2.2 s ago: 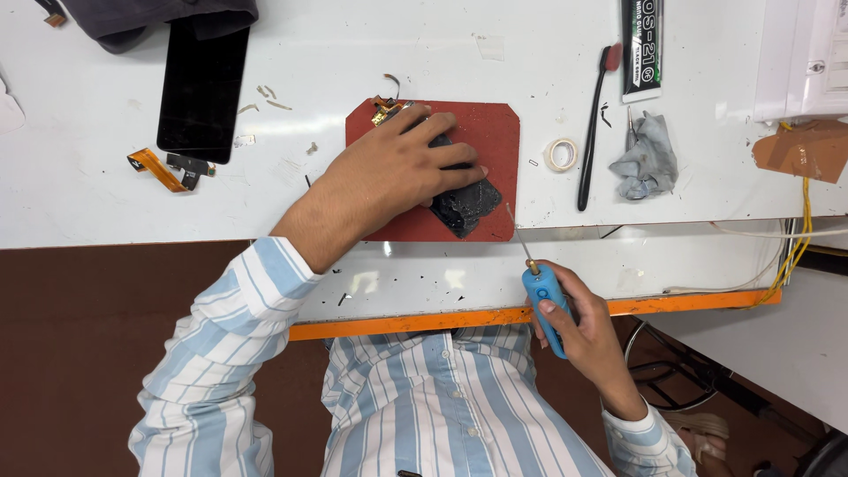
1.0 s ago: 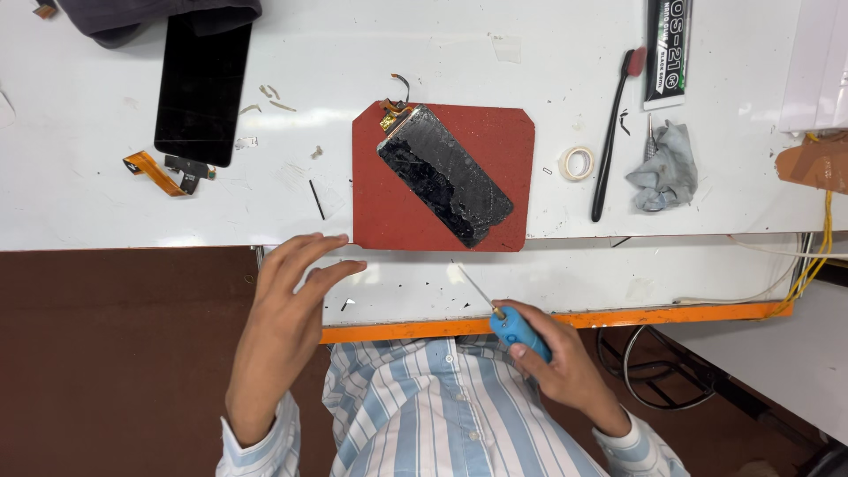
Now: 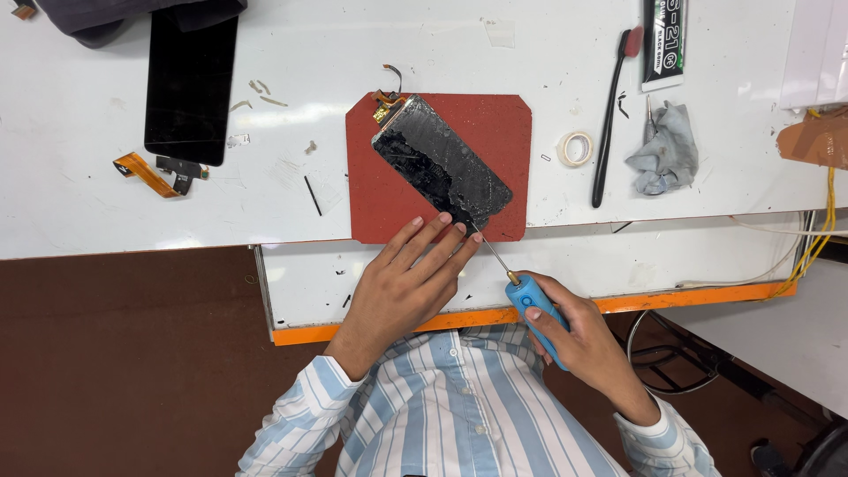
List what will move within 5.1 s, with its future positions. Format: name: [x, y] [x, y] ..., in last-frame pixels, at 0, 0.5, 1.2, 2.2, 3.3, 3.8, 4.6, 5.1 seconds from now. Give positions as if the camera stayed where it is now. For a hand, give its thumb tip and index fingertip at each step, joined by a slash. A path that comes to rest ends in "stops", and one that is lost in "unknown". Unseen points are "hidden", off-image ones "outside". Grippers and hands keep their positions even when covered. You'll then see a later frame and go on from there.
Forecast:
blue electric glue remover tool: [534, 307] [535, 310] [535, 310] [526, 323] [520, 327] [522, 322] [528, 315] [533, 309]
left hand: [454, 274]/[476, 242] [453, 274]/[477, 244] [458, 278]/[481, 245] [451, 279]/[478, 243] [463, 285]/[483, 242] [467, 282]/[487, 237] [476, 276]/[492, 228] [479, 267]/[494, 220]
right hand: [525, 308]/[515, 280] [526, 311]/[516, 281] [526, 308]/[514, 278] [521, 316]/[504, 291] [516, 318]/[496, 288] [519, 311]/[498, 281] [527, 301]/[503, 275] [532, 297]/[510, 271]

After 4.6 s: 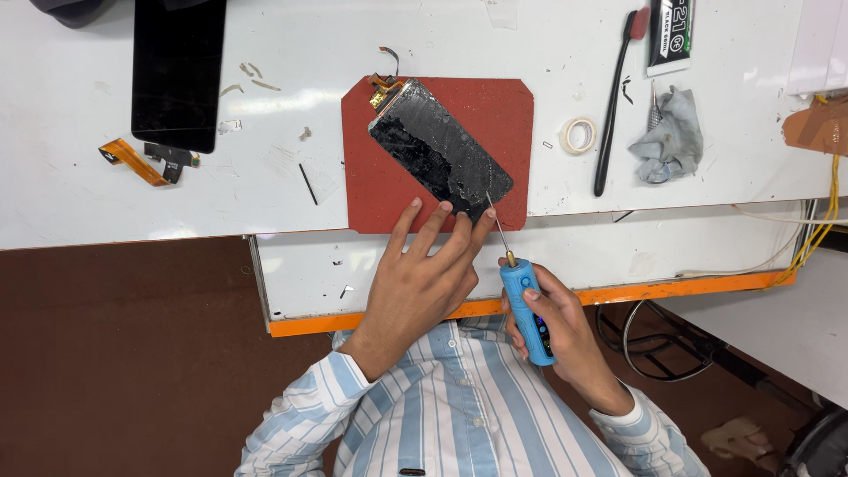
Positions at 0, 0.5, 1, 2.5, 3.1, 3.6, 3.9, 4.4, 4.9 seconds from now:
blue electric glue remover tool: [526, 305] [531, 299] [555, 296] [510, 304] [533, 278] [521, 280] [522, 278] [524, 283] [515, 287]
cracked phone screen: [441, 150] [441, 150] [441, 150] [441, 150] [446, 146] [443, 165] stops
left hand: [474, 266]/[490, 218] [477, 257]/[493, 209] [471, 242]/[479, 210] [305, 193]/[306, 185] [439, 190]/[450, 102] [433, 226]/[458, 196] [458, 238]/[468, 199] [455, 235]/[468, 200] [455, 230]/[467, 199]
right hand: [525, 291]/[501, 265] [530, 287]/[508, 261] [560, 286]/[537, 250] [507, 314]/[490, 273] [527, 278]/[517, 246] [512, 274]/[503, 253] [513, 270]/[502, 254] [527, 273]/[502, 249] [525, 287]/[495, 251]

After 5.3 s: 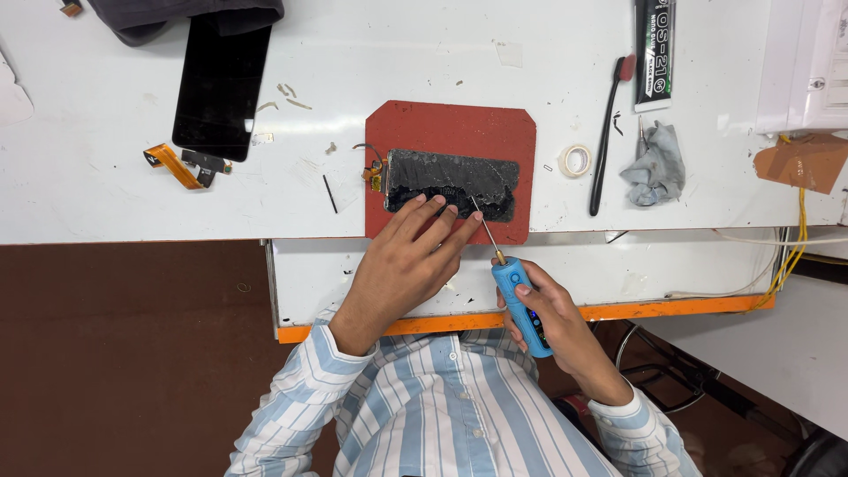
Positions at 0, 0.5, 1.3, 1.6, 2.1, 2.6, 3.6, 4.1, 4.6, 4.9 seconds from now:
blue electric glue remover tool: [518, 299] [509, 311] [508, 310] [513, 300] [511, 302] [510, 302] [509, 303] [506, 302] [500, 302] [498, 302]
left hand: [460, 251]/[475, 216] [460, 258]/[477, 222] [460, 265]/[473, 227] stops
right hand: [517, 288]/[497, 276] [510, 298]/[490, 278] [510, 299]/[490, 281] [514, 286]/[493, 266] [513, 287]/[488, 269] [513, 284]/[486, 265] [513, 286]/[489, 266] [511, 287]/[485, 263] stops

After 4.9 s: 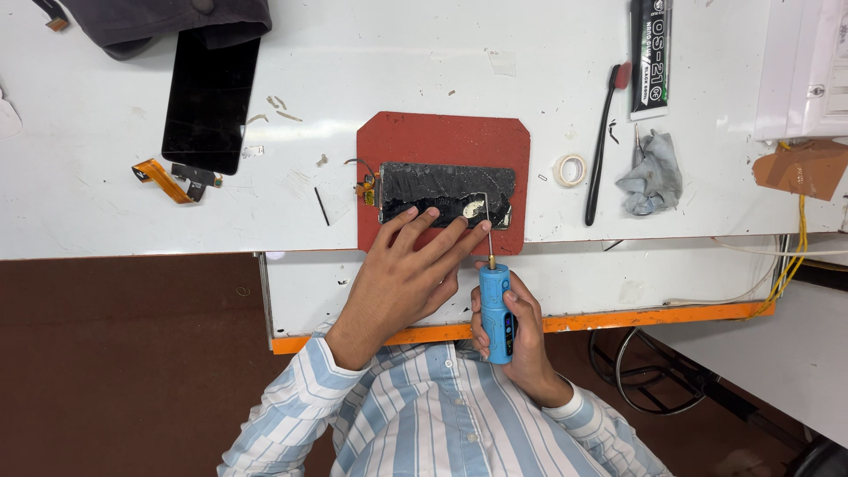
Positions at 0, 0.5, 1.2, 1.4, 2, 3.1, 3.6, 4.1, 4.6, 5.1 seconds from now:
blue electric glue remover tool: [497, 307] [578, 297] [514, 314] [494, 323] [475, 341] [500, 314] [505, 320] stops
left hand: [455, 272]/[482, 230] [456, 266]/[473, 227] [488, 243]/[490, 236] [449, 251]/[448, 249] [386, 254]/[388, 255] [449, 257]/[464, 224] [451, 269]/[470, 233] [457, 267]/[473, 232] stops
right hand: [509, 290]/[478, 265] [599, 289]/[562, 250] [522, 312]/[489, 277] [500, 323]/[466, 285] [482, 356]/[448, 314] [500, 301]/[481, 282] [505, 305]/[483, 287] [505, 305]/[483, 287] [503, 307]/[481, 285] [506, 301]/[484, 281]

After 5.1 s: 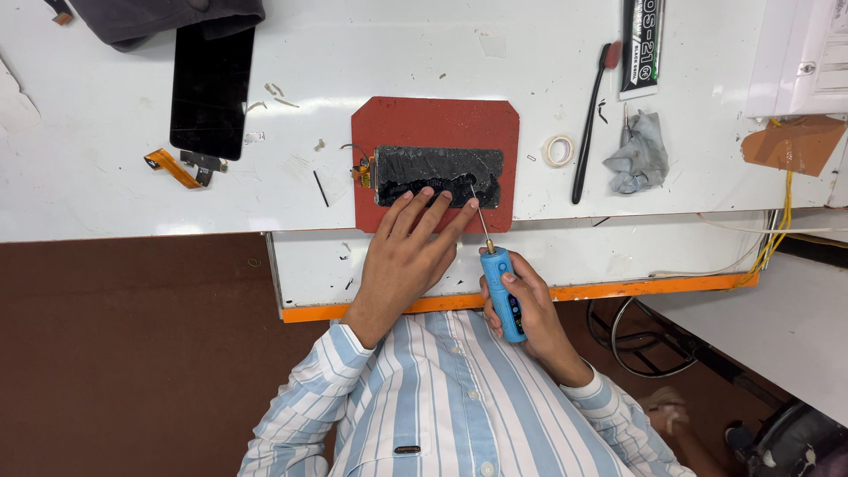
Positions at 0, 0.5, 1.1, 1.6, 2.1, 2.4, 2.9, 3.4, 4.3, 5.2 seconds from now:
blue electric glue remover tool: [502, 289] [501, 281] [502, 266] [508, 252] [517, 258] [522, 259] [526, 252] [531, 251] [532, 250] [538, 280]
left hand: [457, 244]/[474, 207] [455, 237]/[473, 202] [449, 218]/[477, 186] [458, 207]/[478, 174] [464, 213]/[483, 180] [462, 214]/[486, 182] [463, 217]/[488, 183] [465, 219]/[489, 185] [467, 223]/[491, 194] [457, 234]/[481, 195]
right hand: [502, 273]/[482, 254] [502, 266]/[480, 246] [504, 250]/[483, 235] [510, 234]/[490, 231] [518, 239]/[498, 234] [520, 242]/[502, 236] [524, 242]/[511, 221] [525, 242]/[515, 218] [523, 244]/[515, 223] [534, 274]/[515, 248]

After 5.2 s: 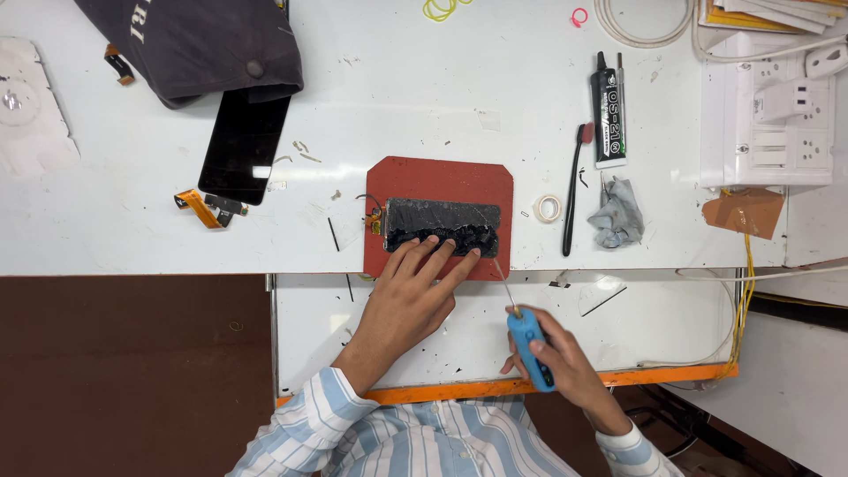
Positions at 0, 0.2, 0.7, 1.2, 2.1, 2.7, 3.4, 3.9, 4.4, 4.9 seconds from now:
blue electric glue remover tool: [530, 343] [532, 305] [524, 307] [528, 314] [537, 312] [532, 307] [553, 299] [518, 312] [511, 323] hidden
left hand: [451, 294]/[474, 255] [444, 299]/[468, 255] [468, 288]/[480, 246] [463, 287]/[481, 247] [477, 294]/[481, 250] [457, 270]/[460, 245] [417, 244]/[466, 213] [482, 252]/[491, 233] [477, 244]/[479, 244] [535, 47]/[541, 59]
right hand: [526, 337]/[505, 311] [523, 305]/[517, 281] [515, 307]/[510, 283] [518, 306]/[510, 286] [529, 305]/[524, 282] [524, 302]/[521, 281] [547, 294]/[539, 270] [518, 308]/[501, 277] [512, 320]/[492, 287] [516, 327]/[504, 290]

